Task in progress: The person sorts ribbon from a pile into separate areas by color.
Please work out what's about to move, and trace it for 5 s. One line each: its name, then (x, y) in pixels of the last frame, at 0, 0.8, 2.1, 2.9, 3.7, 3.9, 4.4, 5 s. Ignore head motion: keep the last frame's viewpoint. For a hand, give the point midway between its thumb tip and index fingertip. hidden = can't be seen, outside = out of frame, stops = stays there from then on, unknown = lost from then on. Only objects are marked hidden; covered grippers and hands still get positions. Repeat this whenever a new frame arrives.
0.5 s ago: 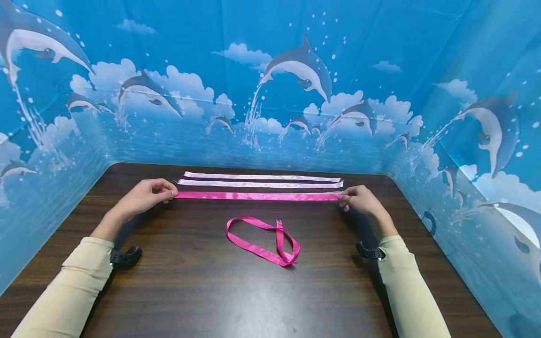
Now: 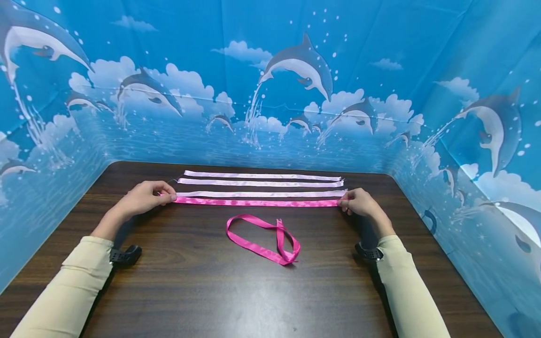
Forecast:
longer hot pink satin ribbon: (257, 249) (257, 249) (258, 250) (254, 221) (265, 193) (267, 187) (261, 184) (256, 201)
left hand: (168, 197) (164, 196) (227, 228) (246, 235) (216, 209) (207, 203) (178, 193) (160, 202)
right hand: (335, 206) (343, 201) (284, 235) (260, 224) (304, 184) (321, 175) (334, 178) (339, 203)

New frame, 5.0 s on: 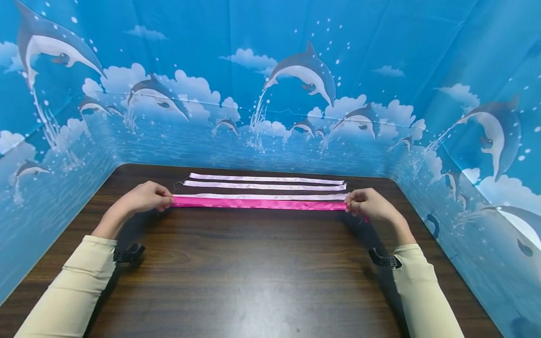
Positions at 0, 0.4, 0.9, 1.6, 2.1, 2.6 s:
longer hot pink satin ribbon: (260, 203) (259, 218) (259, 219) (260, 219) (260, 223) (259, 223)
left hand: (166, 204) (158, 219) (167, 200) (187, 219) (183, 226) unknown
right hand: (342, 206) (348, 220) (343, 205) (321, 218) (323, 228) unknown

